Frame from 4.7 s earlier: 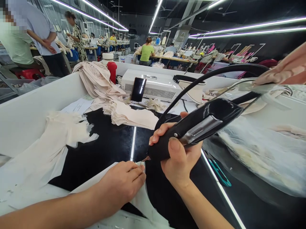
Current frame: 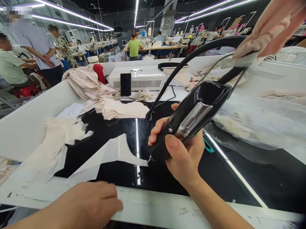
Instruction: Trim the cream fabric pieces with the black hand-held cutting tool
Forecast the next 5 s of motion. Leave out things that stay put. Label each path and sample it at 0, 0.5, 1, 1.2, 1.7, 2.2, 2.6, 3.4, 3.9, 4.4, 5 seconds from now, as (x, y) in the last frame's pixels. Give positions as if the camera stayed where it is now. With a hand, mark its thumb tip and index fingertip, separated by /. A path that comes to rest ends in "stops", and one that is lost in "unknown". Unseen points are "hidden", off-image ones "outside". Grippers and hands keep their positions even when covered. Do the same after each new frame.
black hand-held cutting tool: (190, 120) (193, 119) (192, 120) (189, 119) (191, 117) (191, 116) (190, 116) (194, 121) (196, 123) (168, 114) (180, 116)
cream fabric piece: (111, 155) (111, 151) (110, 154) (110, 154) (108, 151) stops
left hand: (112, 207)/(117, 209) (127, 173)/(134, 168) (96, 203)/(84, 221) (93, 189)/(98, 200) (144, 175)/(145, 166) (142, 172)/(143, 165) (143, 172)/(143, 165) (141, 171)/(143, 164) (134, 170)/(136, 166) stops
right hand: (164, 133)/(172, 124) (164, 134)/(174, 124) (164, 135)/(172, 123) (163, 133)/(172, 123) (164, 130)/(174, 120) (164, 130)/(173, 121) (163, 131)/(173, 120) (163, 136)/(173, 128) (166, 140)/(177, 112) (145, 125)/(157, 115) (156, 128)/(168, 111)

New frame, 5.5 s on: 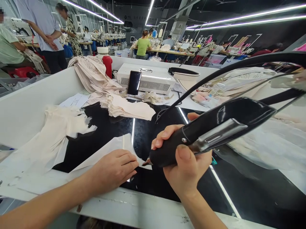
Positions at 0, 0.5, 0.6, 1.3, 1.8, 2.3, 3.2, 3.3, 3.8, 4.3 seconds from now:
black hand-held cutting tool: (210, 131) (211, 132) (221, 134) (206, 122) (193, 119) (184, 119) (178, 123) (178, 123) (179, 126) (191, 120)
cream fabric piece: (112, 148) (112, 148) (112, 148) (127, 148) (114, 174) (112, 171) (110, 173) (109, 174) (109, 175) (127, 156)
left hand: (137, 170)/(140, 167) (137, 169)/(139, 168) (136, 169)/(139, 167) (120, 159)/(125, 159) (132, 154)/(136, 151) (130, 163)/(137, 154) (131, 165)/(142, 152) (131, 167)/(143, 152) (129, 168)/(145, 150) (116, 158)/(126, 161)
right hand: (178, 142)/(188, 125) (176, 141)/(190, 121) (184, 143)/(198, 118) (181, 124)/(190, 119) (170, 121)/(179, 118) (161, 124)/(172, 117) (155, 129)/(161, 121) (155, 129)/(161, 121) (155, 134)/(161, 125) (163, 132)/(168, 119)

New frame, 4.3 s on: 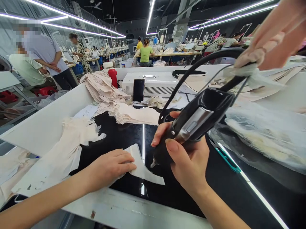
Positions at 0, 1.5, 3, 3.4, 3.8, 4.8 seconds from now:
black hand-held cutting tool: (193, 124) (176, 113) (192, 116) (191, 120) (182, 122) (222, 133)
cream fabric piece: (136, 164) (131, 174) (130, 173) (137, 174) (137, 174) (140, 172)
left hand: (126, 166)/(136, 169) (134, 157)/(140, 154) (134, 156)/(139, 154) (138, 163)/(140, 165) (135, 164)/(141, 165) (139, 168)/(143, 168)
right hand: (165, 137)/(170, 125) (150, 117)/(159, 108) (159, 123)/(167, 114) (161, 126)/(170, 116) (154, 129)/(162, 120) (181, 143)/(189, 126)

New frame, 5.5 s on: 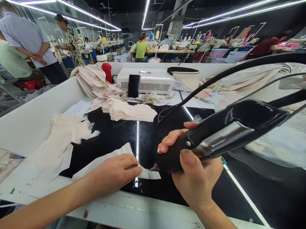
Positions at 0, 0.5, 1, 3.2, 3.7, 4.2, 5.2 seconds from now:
black hand-held cutting tool: (221, 135) (197, 130) (187, 124) (222, 117) stops
cream fabric piece: (115, 155) (112, 157) (111, 157) (122, 171) (122, 181) (121, 185) (122, 187)
teal thread snips: (224, 162) (224, 162) (224, 162) hidden hidden (141, 175) (140, 171)
left hand: (135, 171)/(140, 174) (134, 171)/(141, 172) (134, 171)/(141, 171) (134, 151)/(130, 153) (139, 159)/(134, 160) (139, 163)/(133, 164) (140, 164)/(133, 165)
right hand: (179, 146)/(185, 126) (165, 138)/(173, 125) (155, 132)/(165, 121) unknown

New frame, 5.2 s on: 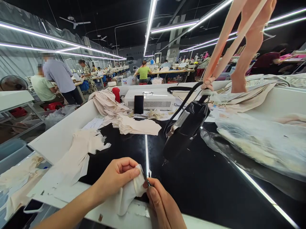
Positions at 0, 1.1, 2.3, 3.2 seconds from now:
teal thread snips: (147, 181) (145, 179) (149, 182) (145, 189)
left hand: (145, 169)/(140, 174) (144, 171)/(140, 176) (144, 176)/(143, 181) (137, 186)/(135, 189)
right hand: (149, 184)/(141, 190) (147, 182)/(138, 186) (152, 186)/(142, 187) (149, 190)/(141, 199)

